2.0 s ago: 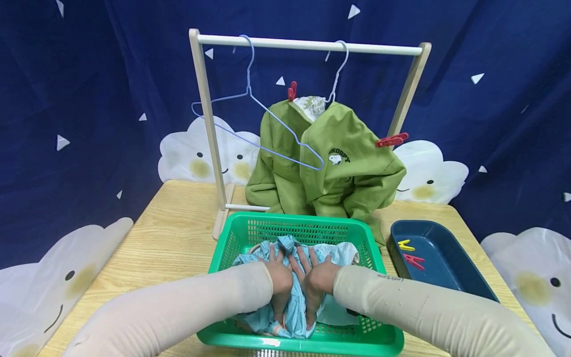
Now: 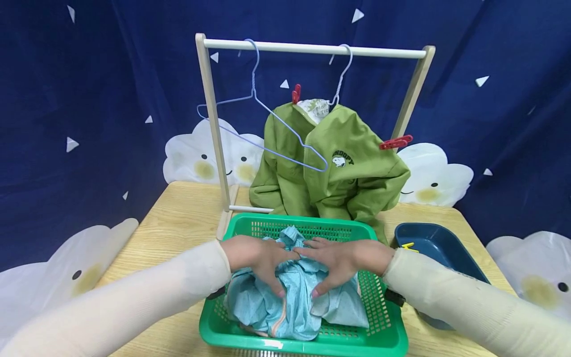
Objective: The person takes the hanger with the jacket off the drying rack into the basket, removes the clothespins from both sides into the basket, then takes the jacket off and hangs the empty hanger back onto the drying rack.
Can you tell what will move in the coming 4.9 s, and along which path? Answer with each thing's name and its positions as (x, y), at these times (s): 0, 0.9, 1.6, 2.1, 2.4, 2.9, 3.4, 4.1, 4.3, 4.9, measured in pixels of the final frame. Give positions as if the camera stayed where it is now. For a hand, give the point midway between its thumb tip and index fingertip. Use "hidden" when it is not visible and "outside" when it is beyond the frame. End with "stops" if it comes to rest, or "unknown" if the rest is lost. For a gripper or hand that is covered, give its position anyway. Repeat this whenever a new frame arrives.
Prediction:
left hand: (296, 273) (288, 234) (272, 206) (256, 185) (244, 172) (221, 145) (218, 132) (221, 142) stops
right hand: (305, 269) (312, 240) (325, 223) (332, 211) (336, 204) (344, 188) (358, 181) (400, 159) (390, 156) (377, 163)

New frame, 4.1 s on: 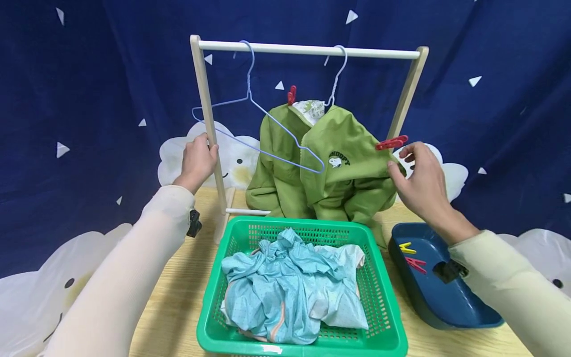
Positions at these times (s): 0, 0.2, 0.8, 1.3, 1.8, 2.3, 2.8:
white clothes hanger: (332, 96) (332, 96) (332, 97) (333, 97) (335, 97) (343, 90) hidden
red clothespin: (292, 95) (292, 95) (292, 95) (292, 95) (294, 94) (302, 86) hidden
right hand: (396, 159) (386, 156) (373, 163) (367, 166) (370, 163) (378, 159) unknown

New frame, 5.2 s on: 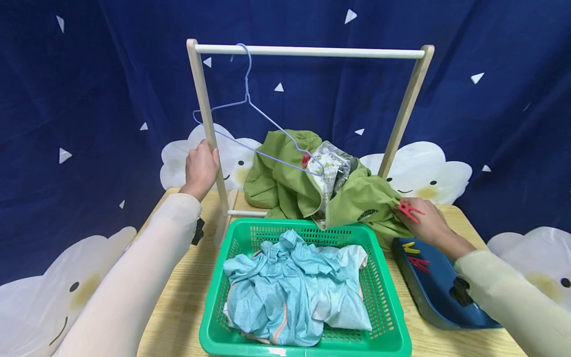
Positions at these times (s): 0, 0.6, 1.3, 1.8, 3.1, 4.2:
green jacket: (325, 190) (325, 197) (323, 201) (313, 202) (302, 223) (299, 227)
white clothes hanger: (340, 171) (328, 186) (314, 207) (307, 211) (325, 261) (306, 228)
red clothespin: (410, 210) (403, 220) (397, 223) (392, 225) (413, 255) (380, 245)
red clothespin: (305, 159) (294, 181) (275, 199) (259, 203) (244, 256) (240, 243)
right hand: (401, 214) (397, 219) (388, 222) (379, 222) (383, 245) (367, 258)

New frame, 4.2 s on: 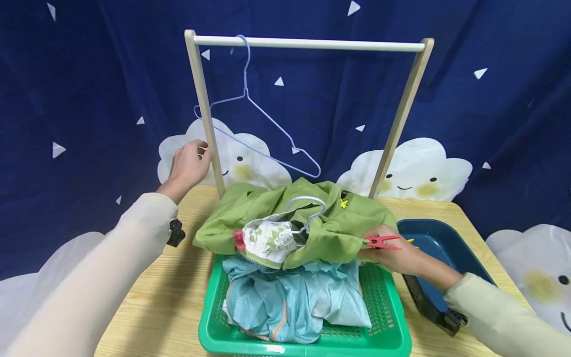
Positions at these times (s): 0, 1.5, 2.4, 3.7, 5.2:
white clothes hanger: (306, 225) (297, 210) stops
red clothespin: (381, 242) (373, 230) (371, 231) (382, 216) (421, 221)
red clothespin: (239, 240) (240, 220) stops
left hand: (211, 147) (245, 234) stops
right hand: (368, 255) (350, 245) (374, 228) (390, 217) (427, 222)

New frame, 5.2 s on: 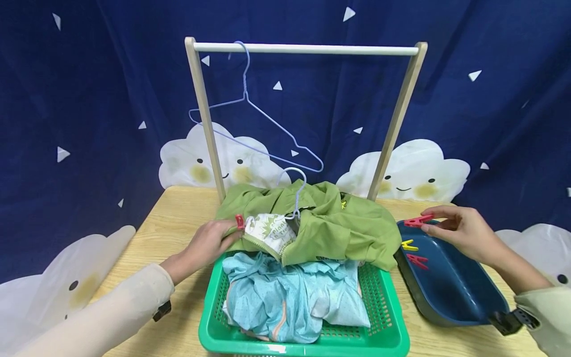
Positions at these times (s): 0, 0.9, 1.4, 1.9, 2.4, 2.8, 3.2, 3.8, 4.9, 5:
red clothespin: (418, 221) (427, 245) (433, 266) (436, 275) stops
right hand: (424, 222) (431, 247) (437, 268) (442, 278) (440, 272) (438, 258) (426, 248) (410, 241) (359, 246) (353, 249)

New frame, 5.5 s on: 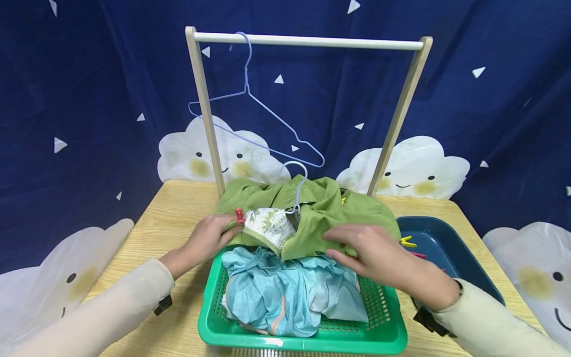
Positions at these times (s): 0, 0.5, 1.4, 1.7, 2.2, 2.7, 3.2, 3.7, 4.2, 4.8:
green jacket: (309, 218) (309, 215) (311, 212) (312, 212) (312, 214) (312, 214) (312, 214) (316, 212) (323, 209) (316, 199)
white clothes hanger: (296, 206) (296, 206) (296, 205) (297, 203) (297, 203) (297, 203) (297, 196) stops
red clothespin: (239, 215) (239, 215) (239, 215) (239, 215) (239, 215) (240, 215) (241, 211) (248, 216) (262, 220) (279, 225)
right hand: (327, 247) (296, 243) (259, 238) (251, 226) (238, 215) (242, 222) (241, 214) (248, 219) (264, 219) (282, 222)

